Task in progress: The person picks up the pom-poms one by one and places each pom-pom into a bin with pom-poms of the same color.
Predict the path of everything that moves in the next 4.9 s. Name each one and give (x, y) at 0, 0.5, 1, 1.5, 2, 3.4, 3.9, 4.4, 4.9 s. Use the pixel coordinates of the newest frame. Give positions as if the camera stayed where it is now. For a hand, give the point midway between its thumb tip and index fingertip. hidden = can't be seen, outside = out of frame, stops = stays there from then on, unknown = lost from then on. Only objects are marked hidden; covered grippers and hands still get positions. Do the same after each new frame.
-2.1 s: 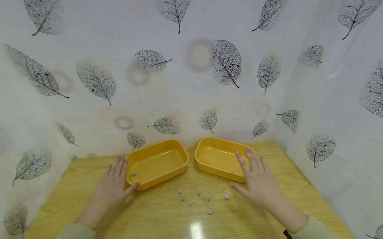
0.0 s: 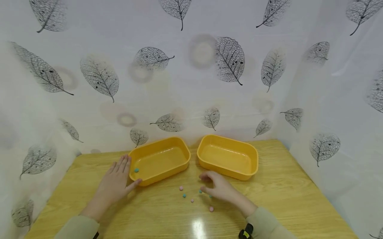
small blue pom-pom: (200, 191) (200, 191) (200, 191) (200, 191) (200, 190) (196, 176) (186, 167) (177, 160) hidden
right hand: (200, 183) (199, 187) (199, 190) (198, 191) (199, 191) (196, 178) (185, 168) (176, 161) (171, 162)

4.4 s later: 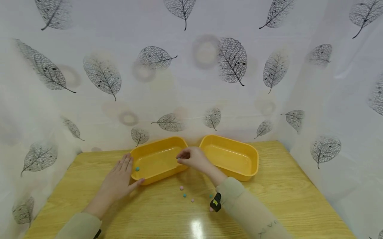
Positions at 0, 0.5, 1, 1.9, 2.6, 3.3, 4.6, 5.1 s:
right hand: (177, 160) (172, 161) (171, 163) (171, 161) (175, 162) (182, 172) (186, 192) (184, 194)

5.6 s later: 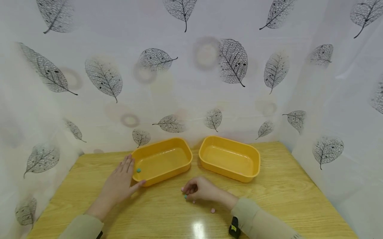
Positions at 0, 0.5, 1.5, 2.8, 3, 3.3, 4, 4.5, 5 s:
small blue pom-pom: (186, 197) (186, 196) (186, 195) (182, 187) (180, 182) (178, 170) hidden hidden hidden
right hand: (184, 197) (184, 197) (184, 198) (181, 189) (179, 183) (178, 171) (175, 161) stops

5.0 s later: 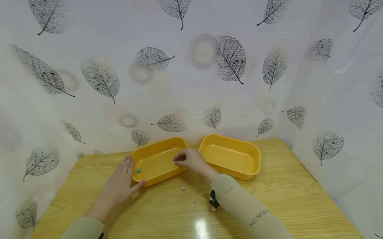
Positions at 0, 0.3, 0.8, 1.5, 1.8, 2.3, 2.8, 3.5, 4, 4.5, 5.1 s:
right hand: (174, 162) (173, 162) (173, 163) (173, 162) (174, 161) (178, 159) (189, 161) (204, 175) (209, 184) (211, 190) (211, 193)

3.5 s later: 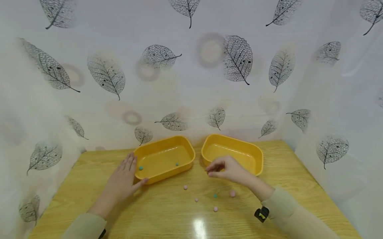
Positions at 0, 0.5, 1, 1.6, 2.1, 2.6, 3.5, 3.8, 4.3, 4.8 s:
right hand: (207, 174) (212, 184) (214, 190) (214, 193) stops

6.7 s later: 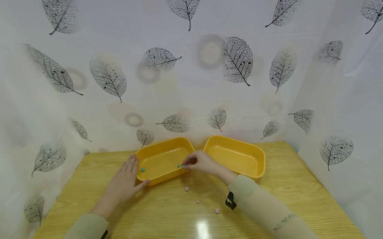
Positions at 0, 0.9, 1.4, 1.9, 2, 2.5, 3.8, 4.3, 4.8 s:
right hand: (183, 167) (179, 161) (178, 162) (178, 163) (178, 163) (178, 163) (181, 161) (191, 157) (210, 152)

